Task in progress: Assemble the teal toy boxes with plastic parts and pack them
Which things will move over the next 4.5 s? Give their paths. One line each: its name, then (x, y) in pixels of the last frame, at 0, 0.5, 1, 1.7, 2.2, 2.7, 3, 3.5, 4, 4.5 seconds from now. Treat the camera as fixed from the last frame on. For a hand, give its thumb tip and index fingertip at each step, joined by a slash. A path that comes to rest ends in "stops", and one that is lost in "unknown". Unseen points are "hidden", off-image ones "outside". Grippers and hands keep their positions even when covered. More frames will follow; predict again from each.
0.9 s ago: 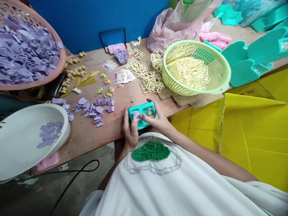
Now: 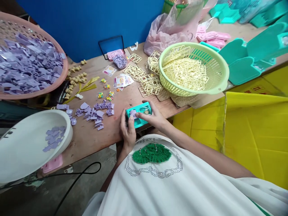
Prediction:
teal toy box: (139, 115) (136, 111) (140, 112) (138, 112) (138, 112) (138, 112) (136, 111) (131, 119) (131, 119) (136, 113)
tiny purple plastic part: hidden hidden hidden hidden hidden hidden (113, 51) (109, 106) (120, 105) (131, 106)
left hand: (129, 116)/(125, 110) (131, 114)/(121, 105) (135, 116)/(125, 104) (135, 116)/(125, 105) (134, 115)/(125, 104) (135, 115)/(125, 104) (131, 117)/(123, 103) (107, 106)/(112, 105) (120, 106)/(123, 105) (142, 119)/(125, 105)
right hand: (134, 116)/(140, 104) (129, 39)/(125, 40) (118, 63)/(119, 58) (114, 62)/(115, 58) (113, 63)/(114, 59) (112, 65)/(113, 60) (108, 54)/(112, 54) (107, 106)/(110, 105) (114, 103)/(120, 102) (129, 105)/(134, 106)

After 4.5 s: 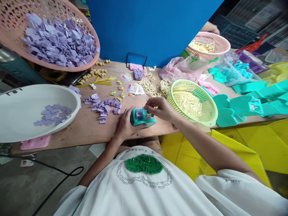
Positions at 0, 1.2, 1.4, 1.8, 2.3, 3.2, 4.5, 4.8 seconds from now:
teal toy box: (143, 118) (141, 119) (142, 118) (135, 118) (140, 121) stops
cream plastic parts frame: hidden hidden hidden (153, 103) (152, 99) (129, 97) (152, 105) (149, 106)
cream plastic parts frame: hidden hidden hidden hidden hidden (150, 98) (172, 91) (153, 98)
left hand: (146, 125)/(136, 107) (149, 125)/(138, 111) (148, 124)/(137, 110) (135, 122)/(133, 113) (134, 110)/(129, 101) (126, 88)/(130, 84) (151, 92)/(153, 90) (150, 94)/(148, 94)
right hand: (143, 107)/(145, 111) (141, 114)/(144, 118) (143, 112)/(146, 116) (145, 118)/(143, 112) (156, 93)/(153, 94) (151, 85)/(151, 87) (183, 94)/(180, 93) (153, 100)/(157, 97)

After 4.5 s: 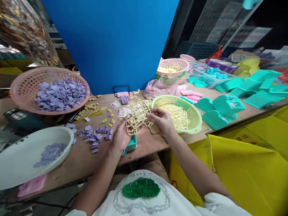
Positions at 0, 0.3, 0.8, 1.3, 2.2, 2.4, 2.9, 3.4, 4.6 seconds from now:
teal toy box: (130, 144) (130, 144) (130, 144) (128, 141) (126, 139) (127, 139) (128, 141) (126, 142) (125, 142)
cream plastic parts frame: (132, 126) (128, 128) (121, 125) (124, 140) stops
cream plastic parts frame: (143, 112) (132, 120) (122, 122) (124, 138) stops
small multicolored toy packet: hidden hidden hidden (110, 122) (120, 123) (120, 133) hidden hidden hidden
small sticker packet: (116, 104) (116, 104) (116, 104) (116, 104) (116, 104) (116, 104) (116, 104) (116, 104) (122, 137)
left hand: (128, 116)/(131, 113) (125, 119)/(126, 118) (109, 119)/(120, 115) (120, 137)/(122, 131) (124, 145)/(116, 133) (125, 145)/(117, 132) (124, 148)/(118, 134) (122, 149)/(115, 133) (125, 150)/(116, 130)
right hand: (147, 114)/(150, 112) (128, 123)/(135, 119) (120, 127)/(125, 124) (131, 134)/(125, 133) (121, 119)/(121, 122) (122, 136)/(124, 135) (119, 105)/(121, 105) (114, 105)/(115, 103) (127, 135)/(126, 138)

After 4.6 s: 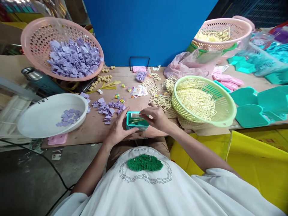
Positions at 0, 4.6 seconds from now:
left hand: (137, 128)/(130, 107) (123, 120)/(121, 118)
right hand: (141, 114)/(140, 117) (261, 40)/(251, 51)

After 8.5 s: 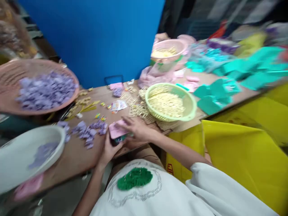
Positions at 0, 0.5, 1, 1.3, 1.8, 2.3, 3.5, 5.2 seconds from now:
teal toy box: (119, 138) (124, 138) (169, 125) (211, 109) (201, 111) (201, 111) (201, 111) hidden
teal toy box: (225, 88) (225, 88) (225, 88) (225, 88) (225, 84) (160, 113) (122, 130) (122, 130)
pink box lid: (118, 129) (125, 129) (184, 115) (217, 101) (203, 104) (203, 104) (203, 104) hidden
printed sticker sheet: hidden hidden hidden hidden hidden (128, 103) (115, 107) (110, 108)
right hand: (124, 138)/(116, 124) (129, 139)/(128, 119) (174, 127)/(182, 99) (207, 104)/(225, 94) (220, 85)/(240, 81) (164, 123)/(164, 107) (120, 108)/(120, 110) (64, 89)/(60, 91)

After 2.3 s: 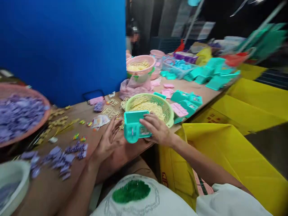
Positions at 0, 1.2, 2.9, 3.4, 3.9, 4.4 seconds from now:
teal toy box: (137, 126) (106, 148) stops
printed sticker sheet: (101, 121) (96, 123) (88, 126) hidden hidden hidden
purple plastic panel: hidden hidden hidden hidden (8, 103) (14, 165)
left hand: (121, 138)/(116, 116) (65, 165)/(62, 155) (64, 180)/(61, 170) unknown
right hand: (143, 136)/(138, 120) (102, 124)/(103, 125) (28, 114)/(23, 115) (12, 112)/(12, 107) outside/(0, 107) (7, 170)/(31, 159)

